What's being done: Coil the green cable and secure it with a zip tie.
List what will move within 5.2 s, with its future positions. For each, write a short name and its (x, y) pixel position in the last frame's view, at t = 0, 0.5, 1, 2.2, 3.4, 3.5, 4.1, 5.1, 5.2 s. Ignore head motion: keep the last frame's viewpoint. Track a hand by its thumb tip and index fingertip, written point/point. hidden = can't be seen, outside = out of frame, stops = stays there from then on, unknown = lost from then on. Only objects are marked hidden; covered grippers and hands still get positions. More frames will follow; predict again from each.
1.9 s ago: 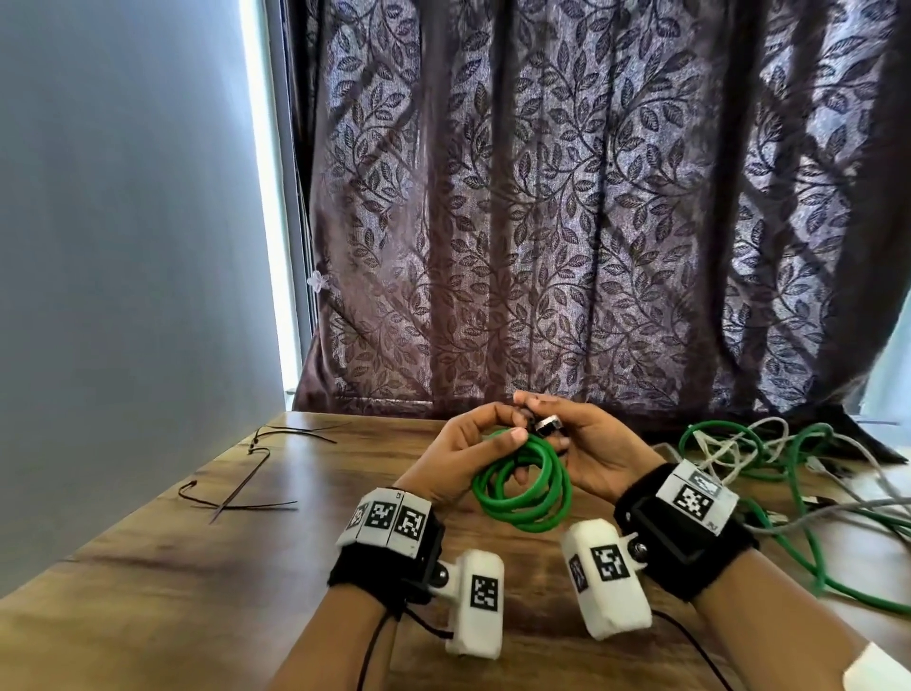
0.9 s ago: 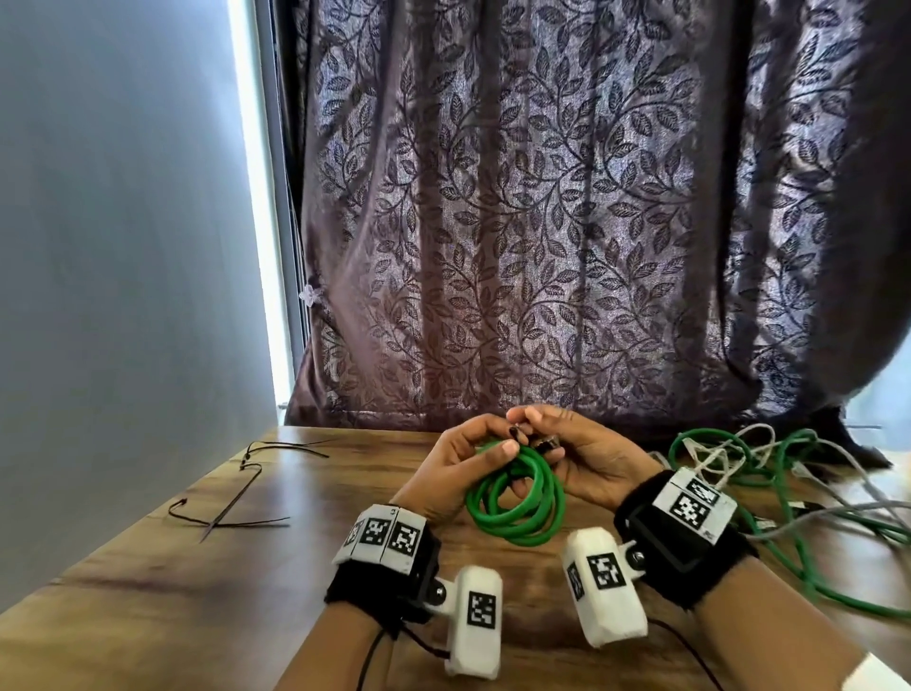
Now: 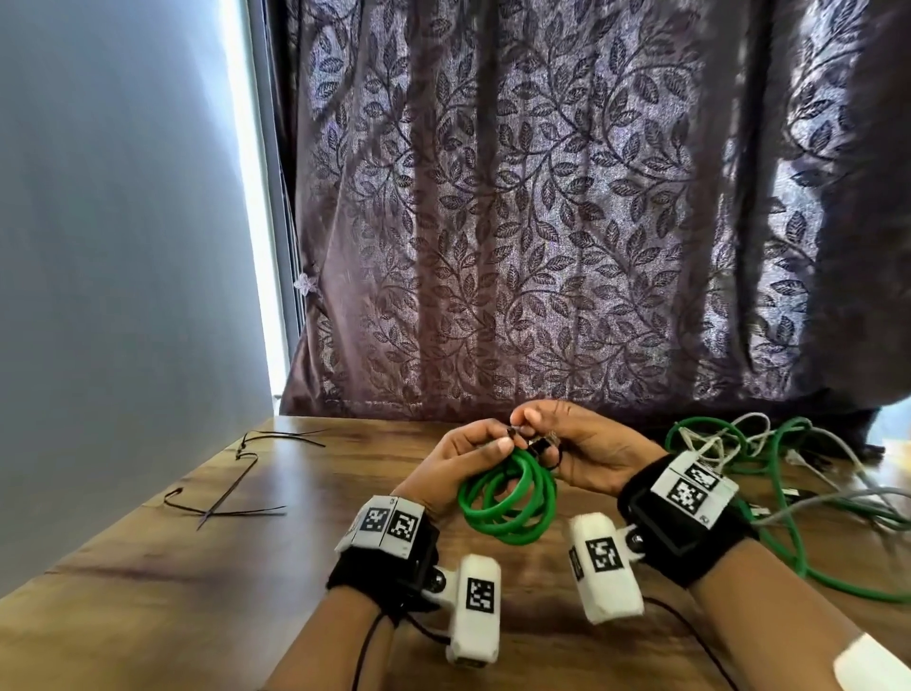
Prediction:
black zip tie: (528, 439) (528, 446) (532, 444) (506, 424) (518, 444) (517, 443) (513, 437) stops
left hand: (517, 443)/(521, 443) (528, 451)/(535, 453) (532, 446)/(537, 450) (502, 437)/(504, 433) (515, 453)/(517, 451) (516, 450)/(517, 452) (507, 438)/(514, 448) (510, 435)/(519, 441) (510, 434)/(519, 440)
right hand: (533, 415)/(512, 419) (511, 415)/(507, 424) (540, 431)/(519, 423) (504, 417)/(506, 408) (508, 436)/(514, 425) (507, 435)/(516, 427) (505, 429)/(513, 428) stops

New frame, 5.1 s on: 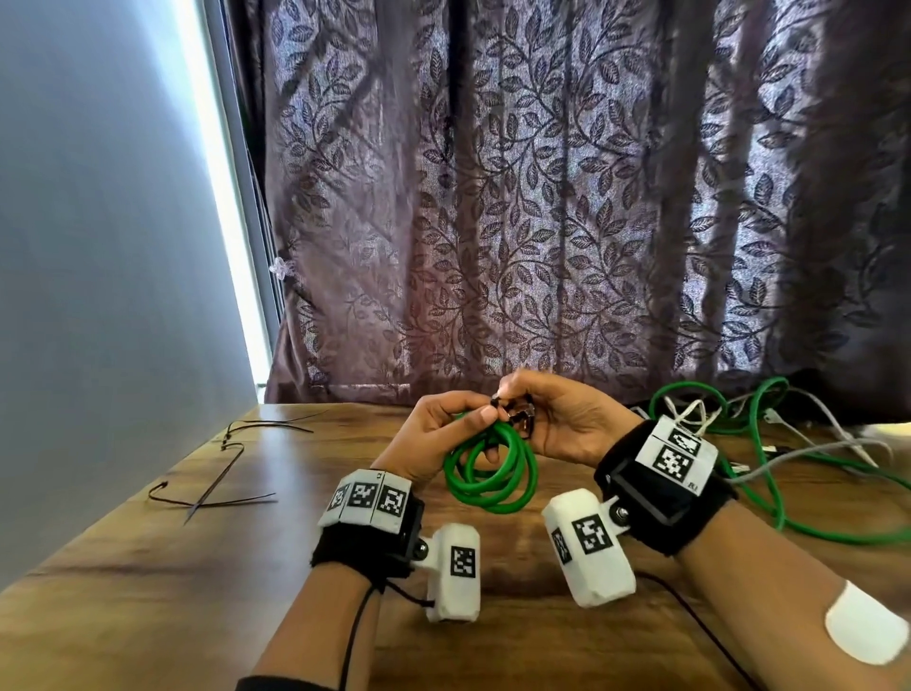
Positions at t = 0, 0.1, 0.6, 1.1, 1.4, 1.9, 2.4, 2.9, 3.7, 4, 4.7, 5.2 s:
coiled green cable: (491, 464) (491, 466) (486, 459) (489, 463) (485, 460) (487, 449) (486, 419) (480, 417) (474, 419) (475, 414) (472, 413) (420, 397)
black zip tie: (503, 405) (503, 406) (497, 398) (500, 400) (493, 397) (483, 396) hidden hidden (456, 380) (460, 380) (477, 386) (456, 379)
left hand: (498, 408)/(508, 414) (499, 407)/(508, 413) (492, 405)/(503, 410) (494, 403)/(504, 408) (489, 400)/(502, 405) (480, 399)/(496, 399) (476, 385)/(479, 370) (487, 381)/(481, 354) (477, 395)/(452, 367) (471, 387)/(462, 363) (463, 384)/(469, 379) (410, 376)/(414, 367)
right hand: (495, 396)/(503, 399) (494, 400)/(503, 401) (496, 388)/(499, 389) (494, 391)/(506, 391) (486, 391)/(493, 385) (480, 402)/(476, 395) (478, 364)/(465, 362) (485, 356)/(482, 361) (476, 393)/(477, 396) (477, 387)/(475, 389) (482, 380)/(484, 385) (484, 389)/(485, 387)

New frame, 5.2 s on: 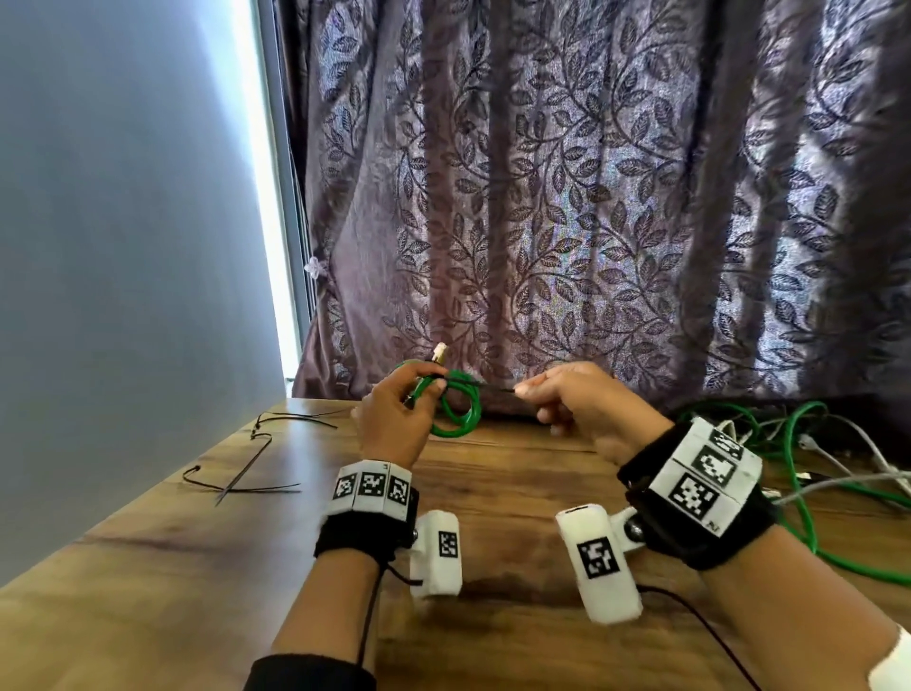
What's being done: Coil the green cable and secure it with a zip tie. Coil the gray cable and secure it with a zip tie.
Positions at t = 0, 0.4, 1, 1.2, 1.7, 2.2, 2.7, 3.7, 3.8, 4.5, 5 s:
coiled green cable: (450, 400) (447, 378) (469, 356) (475, 375) (461, 374) (462, 375) (463, 371) (467, 403) (465, 410) (403, 394) (420, 417)
black zip tie: (487, 385) (485, 403) (498, 366) (498, 369) (477, 378) (479, 374) (482, 377) (444, 367) (428, 360) (404, 397) hidden
left hand: (441, 379)/(446, 371) (468, 382)/(472, 376) (490, 369)/(486, 373) (487, 371)/(488, 376) (463, 369)/(455, 379) (465, 369)/(466, 372) (470, 373)/(460, 382) (467, 381)/(457, 378) (465, 384)/(454, 384) (337, 351)/(337, 348) (356, 358)/(356, 358)
right hand: (514, 396)/(516, 394) (488, 397)/(500, 391) (497, 381)/(517, 402) (492, 378)/(525, 404) (469, 383)/(508, 410) (480, 373)/(509, 404) (479, 377)/(503, 406) (481, 400)/(471, 328) (503, 444)/(454, 359) (415, 389)/(429, 408) unknown

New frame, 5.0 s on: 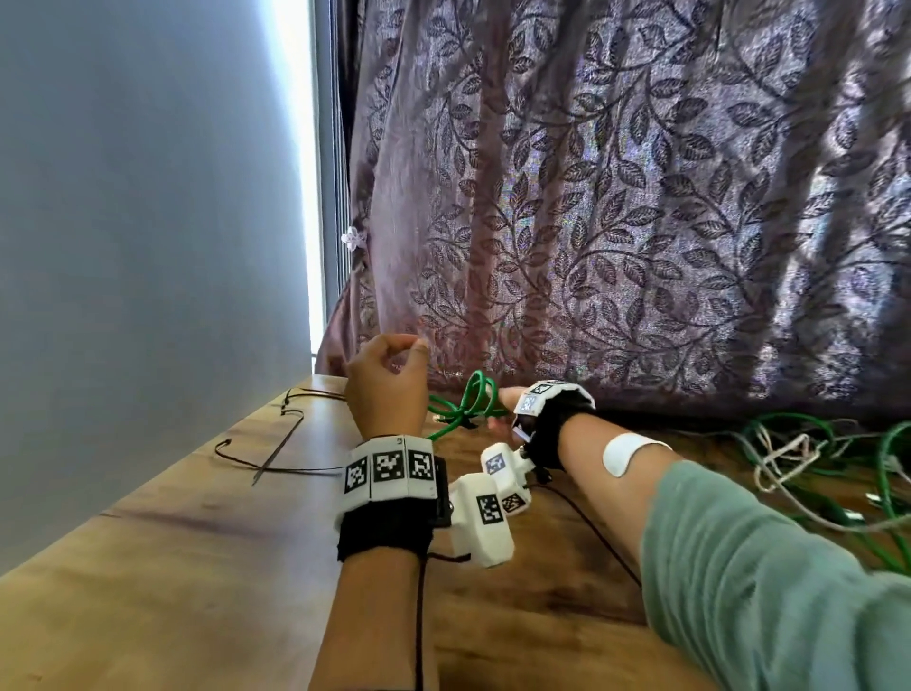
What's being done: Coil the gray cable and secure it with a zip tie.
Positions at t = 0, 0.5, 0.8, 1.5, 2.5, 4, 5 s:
coiled green cable: (496, 408) (513, 431) stops
gray cable: (826, 521) (826, 521) (826, 521) (837, 481) outside (790, 402) (691, 394)
left hand: (420, 337)/(421, 336) (464, 352)/(463, 354) (531, 353)/(532, 356) (765, 396)/(778, 402) (810, 338)/(851, 350) (651, 350)/(682, 367) (582, 332)/(608, 350)

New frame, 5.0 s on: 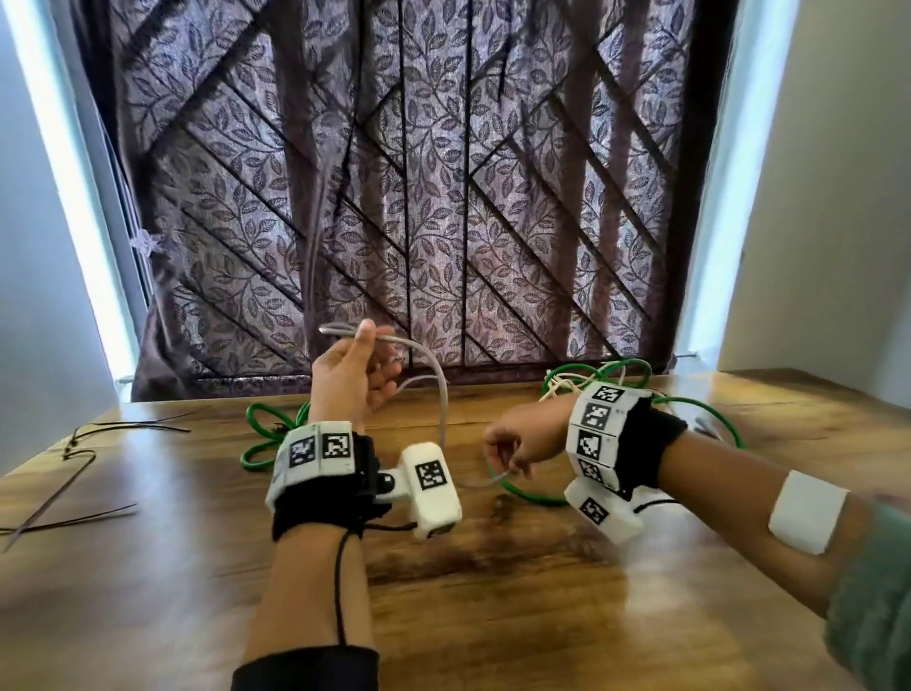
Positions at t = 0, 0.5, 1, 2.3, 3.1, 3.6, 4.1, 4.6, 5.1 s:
gray cable: (431, 368) (512, 299) (438, 337) (436, 346) (412, 342) (413, 393) (492, 290) (424, 330) (405, 386)
left hand: (365, 322)/(392, 335) (418, 340)/(400, 272) (419, 333)/(417, 334) (417, 358)/(374, 307) (465, 409)/(451, 402) (406, 350)/(380, 371) (452, 380)/(452, 372) (490, 391)/(457, 416) (429, 349)/(383, 352)
right hand: (508, 463)/(490, 473) (462, 346)/(459, 340) (413, 312)/(430, 352) (441, 326)/(411, 318) (411, 358)/(399, 360) (386, 337)/(401, 400) (506, 245)/(491, 228) (418, 340)/(409, 346) (412, 324)/(408, 382)

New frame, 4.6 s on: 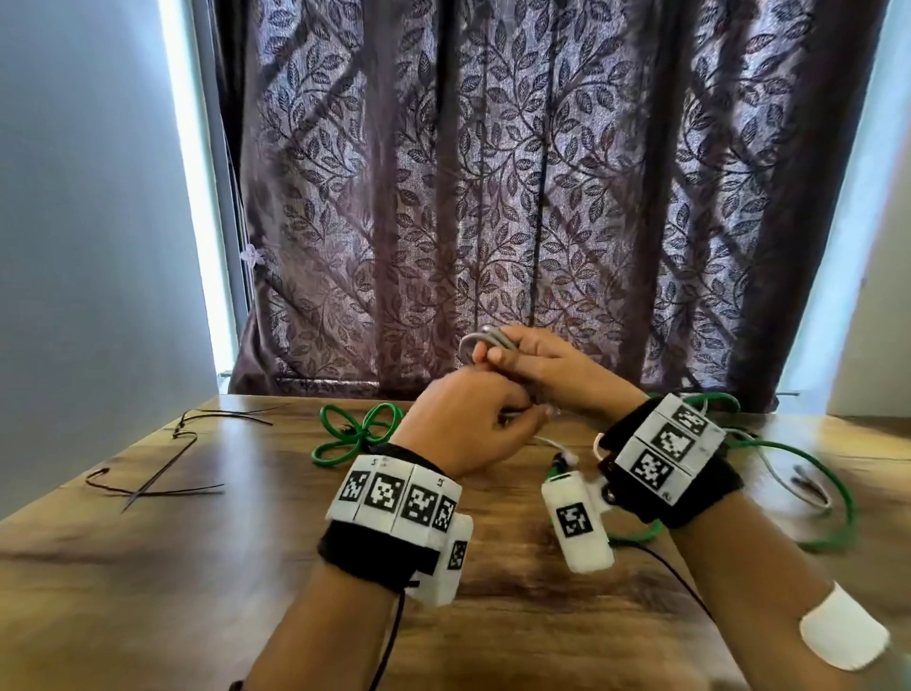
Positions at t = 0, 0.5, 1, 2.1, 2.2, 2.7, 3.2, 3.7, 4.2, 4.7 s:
gray cable: (488, 345) (467, 399) (558, 300) (499, 379) (516, 354) (526, 362) (461, 418) (532, 362) (505, 340) (576, 321)
left hand: (552, 411)/(516, 434) (492, 364)/(447, 364) (528, 407)/(533, 406) (480, 358)/(464, 364) (467, 355)/(452, 344) (451, 318)/(490, 316) (344, 277)/(386, 289) (271, 282)/(303, 285) (450, 369)/(454, 359) (495, 386)/(495, 404)
right hand: (482, 355)/(473, 360) (477, 338)/(469, 395) (583, 256)/(565, 246) (513, 339)/(515, 361) (538, 312)/(542, 332) (530, 348)/(550, 366) (441, 433)/(467, 440) (528, 349)/(551, 366) (517, 293)/(513, 305) (600, 273)/(581, 266)

